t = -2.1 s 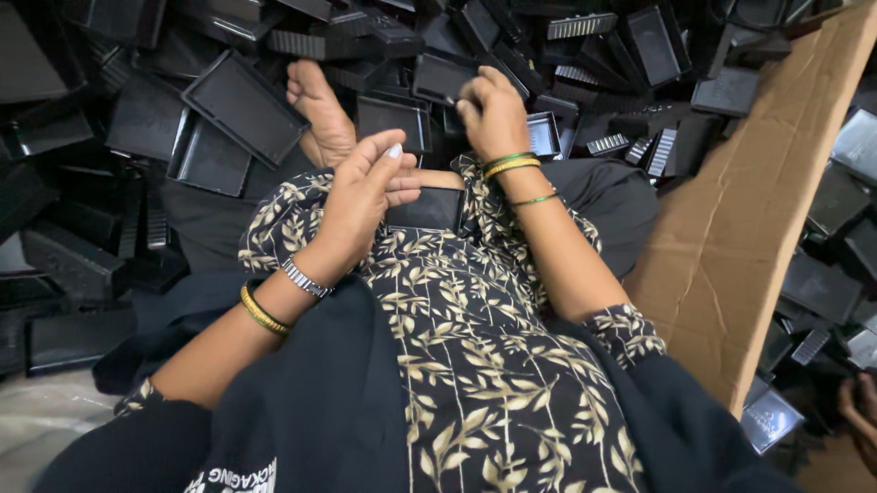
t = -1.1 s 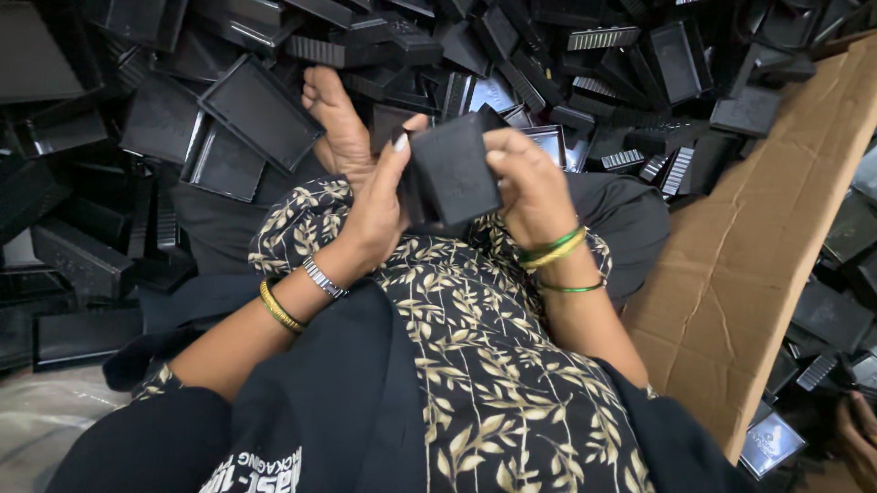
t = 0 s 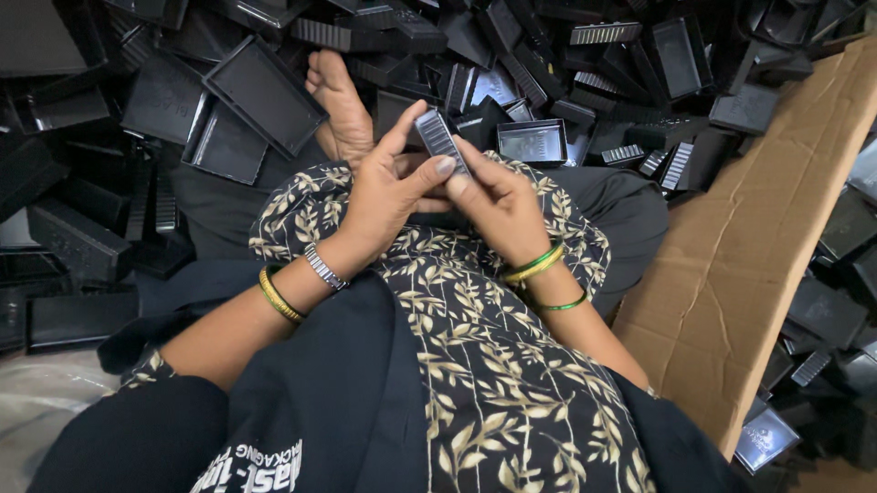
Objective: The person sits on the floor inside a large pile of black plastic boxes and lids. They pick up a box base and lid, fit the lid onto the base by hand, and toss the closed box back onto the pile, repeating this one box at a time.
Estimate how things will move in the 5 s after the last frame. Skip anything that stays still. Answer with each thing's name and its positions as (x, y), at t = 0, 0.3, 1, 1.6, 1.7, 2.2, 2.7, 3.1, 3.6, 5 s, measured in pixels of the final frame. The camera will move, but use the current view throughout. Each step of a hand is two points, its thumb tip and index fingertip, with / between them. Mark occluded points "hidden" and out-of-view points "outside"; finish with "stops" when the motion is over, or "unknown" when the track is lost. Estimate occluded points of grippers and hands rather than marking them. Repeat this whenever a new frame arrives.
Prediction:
black plastic box base: (429, 148) (461, 173) hidden hidden hidden hidden hidden hidden hidden hidden
black ribbed box lid: (441, 140) (477, 159) hidden hidden hidden hidden hidden hidden hidden hidden
black ribbed box piece: (397, 116) (397, 116) (397, 116) (440, 95) (397, 131) outside hidden hidden hidden hidden
black ribbed box lid: hidden hidden hidden hidden hidden hidden hidden outside outside (470, 155)
left hand: (440, 159)/(424, 104) (420, 139)/(437, 124) (365, 119)/(368, 93) (395, 136)/(408, 126) (396, 149)/(407, 120) (393, 137)/(418, 125) (410, 156)/(439, 154) (405, 150)/(434, 148) (389, 124)/(417, 120) (427, 164)/(438, 135)
right hand: (451, 186)/(451, 137) (483, 197)/(474, 167) (488, 115)/(490, 96) (483, 119)/(486, 107) (438, 171)/(445, 137) (413, 28)/outside outside outside (503, 28)/outside (447, 194)/(488, 116)

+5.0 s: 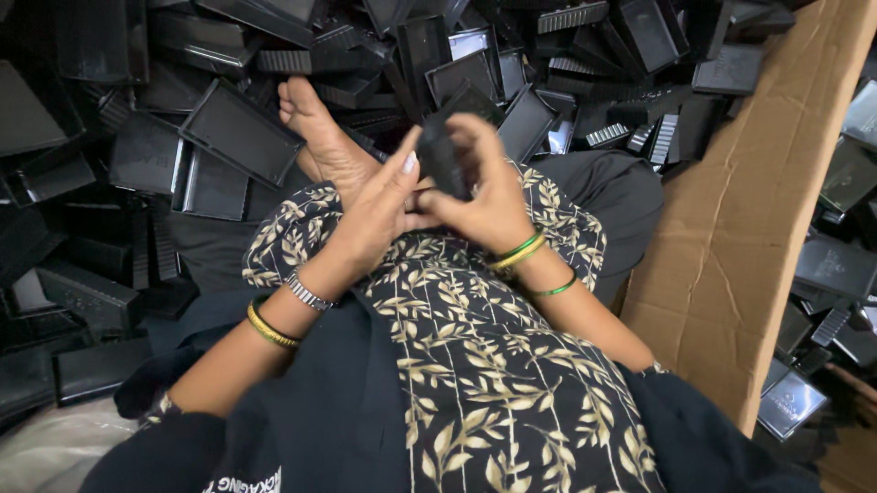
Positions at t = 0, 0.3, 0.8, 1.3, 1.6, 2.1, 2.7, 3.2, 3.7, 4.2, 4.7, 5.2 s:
black ribbed box lid: (445, 157) (462, 128) (447, 199) (445, 201) (477, 146) (431, 167) (546, 142) hidden hidden hidden hidden hidden
black plastic box base: hidden hidden hidden (397, 133) (414, 166) (420, 174) (542, 148) hidden hidden hidden hidden hidden
black plastic box base: hidden hidden (471, 120) (471, 120) (471, 120) (471, 120) (471, 120) (477, 121) (438, 181) (384, 165) (410, 152) (420, 164)
black ribbed box lid: hidden hidden hidden hidden hidden hidden hidden hidden hidden (388, 95) (443, 154) (433, 145)
left hand: (405, 172)/(415, 141) (414, 169)/(423, 152) (395, 173)/(410, 142) (370, 153)/(400, 119) (393, 153)/(392, 99) (419, 167)/(405, 114) (425, 174)/(437, 164) (415, 164)/(431, 157) (407, 155)/(430, 136) (353, 144)/(358, 107) (408, 156)/(393, 104) (413, 160)/(394, 113)
right hand: (427, 198)/(458, 116) (466, 186)/(461, 118) (472, 241)/(422, 183) (472, 210)/(415, 198) (474, 177)/(459, 131) (415, 216)/(431, 133) (590, 165)/(588, 161) (520, 112)/(534, 83) (442, 138)/(429, 123) (415, 119)/(418, 93) (460, 183)/(456, 130) (455, 179)/(445, 136)

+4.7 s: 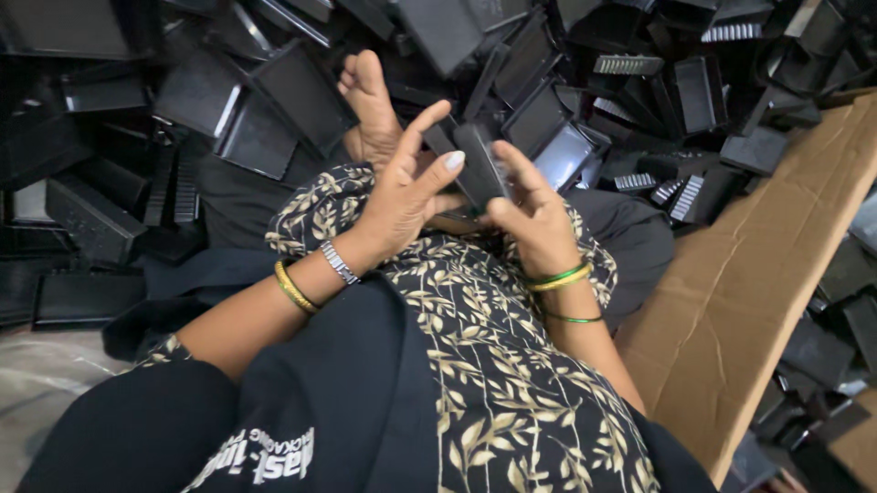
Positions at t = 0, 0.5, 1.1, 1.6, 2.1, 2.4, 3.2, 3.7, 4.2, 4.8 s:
black plastic box base: (449, 155) (456, 168) (503, 189) hidden hidden hidden hidden hidden hidden hidden
black ribbed box lid: (482, 164) (474, 153) (514, 181) hidden hidden hidden hidden hidden hidden hidden
black plastic box base: (463, 194) (463, 194) (463, 194) (463, 194) (452, 176) (503, 176) (457, 181) (462, 191) (609, 159) hidden
black ribbed box lid: hidden hidden hidden hidden hidden hidden (486, 164) (475, 186) (616, 151) hidden
left hand: (451, 158)/(445, 104) (453, 164)/(441, 113) (463, 162)/(465, 135) (411, 129)/(411, 104) (420, 144)/(424, 128) (419, 144)/(435, 134) (453, 164)/(452, 114) (468, 189)/(462, 124) (440, 164)/(442, 129) (433, 163)/(431, 135)
right hand: (493, 196)/(499, 144) (490, 191)/(486, 147) (562, 194)/(551, 191) (509, 182)/(520, 153) (470, 158)/(469, 150) (503, 165)/(493, 173) (485, 202)/(497, 160) (458, 227)/(477, 154) (647, 181)/(629, 183) (492, 119)/(509, 137)

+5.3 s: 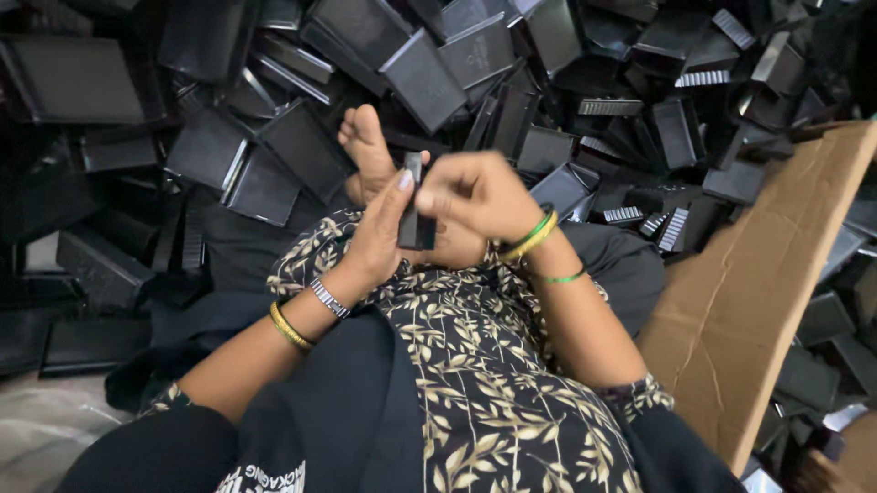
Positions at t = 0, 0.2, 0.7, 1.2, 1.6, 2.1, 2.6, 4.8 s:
black plastic box base: (415, 203) (414, 200) (437, 195) (458, 210) hidden hidden hidden hidden
black ribbed box lid: (423, 82) (419, 74) (452, 176) (473, 195) hidden hidden hidden hidden
black plastic box base: hidden hidden hidden hidden hidden (459, 186) (402, 189) hidden
left hand: (401, 181)/(424, 161) (387, 171)/(417, 156) (434, 191)/(424, 143) (423, 181)/(443, 172) (420, 182)/(432, 168) (416, 184)/(428, 169) (375, 172)/(400, 150) (388, 189)/(401, 183)
right hand: (423, 190)/(426, 195) (415, 113)/(443, 78) (473, 210)/(464, 173) (478, 226)/(468, 204) (843, 231)/(807, 190) (463, 146)/(476, 160) (408, 104)/(427, 71) unknown

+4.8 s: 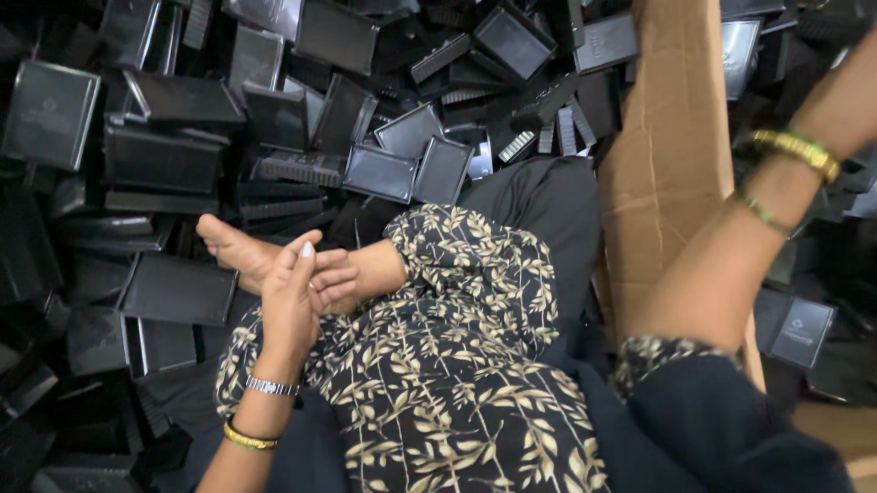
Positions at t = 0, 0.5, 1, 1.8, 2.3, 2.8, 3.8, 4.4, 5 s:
black ribbed box lid: hidden hidden hidden hidden hidden hidden (428, 64) (428, 64) (427, 86)
left hand: (303, 249)/(316, 235) (303, 251)/(321, 238) (312, 243)/(333, 231) (355, 198)/(375, 189) (376, 191)/(400, 184) (376, 206)/(397, 195) (308, 225)/(349, 206) (282, 233)/(310, 204) (281, 234)/(303, 208)

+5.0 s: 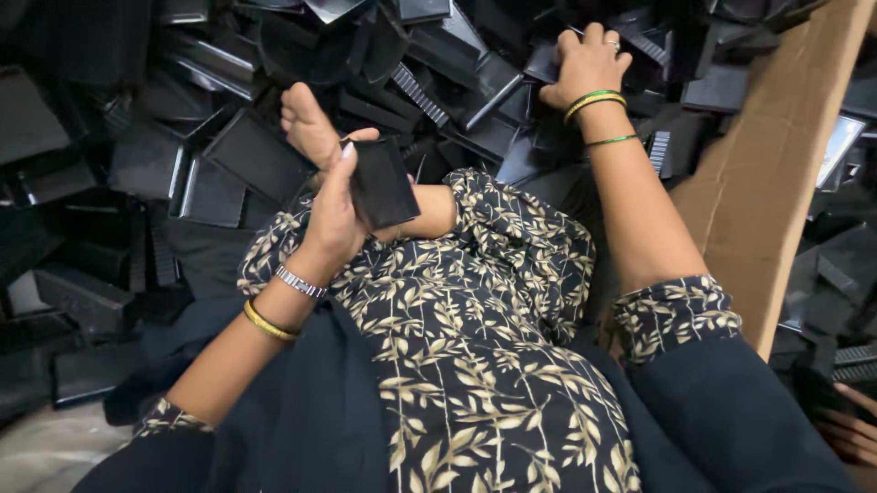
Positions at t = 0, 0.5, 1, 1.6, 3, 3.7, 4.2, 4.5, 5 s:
black plastic box base: (384, 183) (432, 168) (421, 179) (424, 179) (623, 124) hidden hidden hidden hidden
black ribbed box lid: (548, 62) (454, 162) (424, 165) (432, 154) (609, 117) hidden hidden hidden hidden
black plastic box base: hidden hidden hidden hidden hidden (440, 154) (376, 167) (390, 171) (404, 154)
black ribbed box lid: hidden hidden hidden hidden hidden hidden (425, 104) (448, 93) (450, 132)
left hand: (346, 146)/(375, 130) (425, 158)/(415, 107) (424, 173)/(411, 120) (415, 171)/(400, 128) (409, 163)/(422, 149) (387, 159)/(412, 158) (336, 150)/(373, 137) (357, 150)/(380, 132) (416, 163)/(387, 104)
right hand: (548, 93)/(565, 58) (483, 181)/(483, 134) (431, 212)/(439, 144) (473, 180)/(464, 151) (658, 151)/(651, 149) (442, 123)/(453, 121) (429, 131)/(435, 96) (466, 125)/(471, 99) (459, 170)/(454, 132)

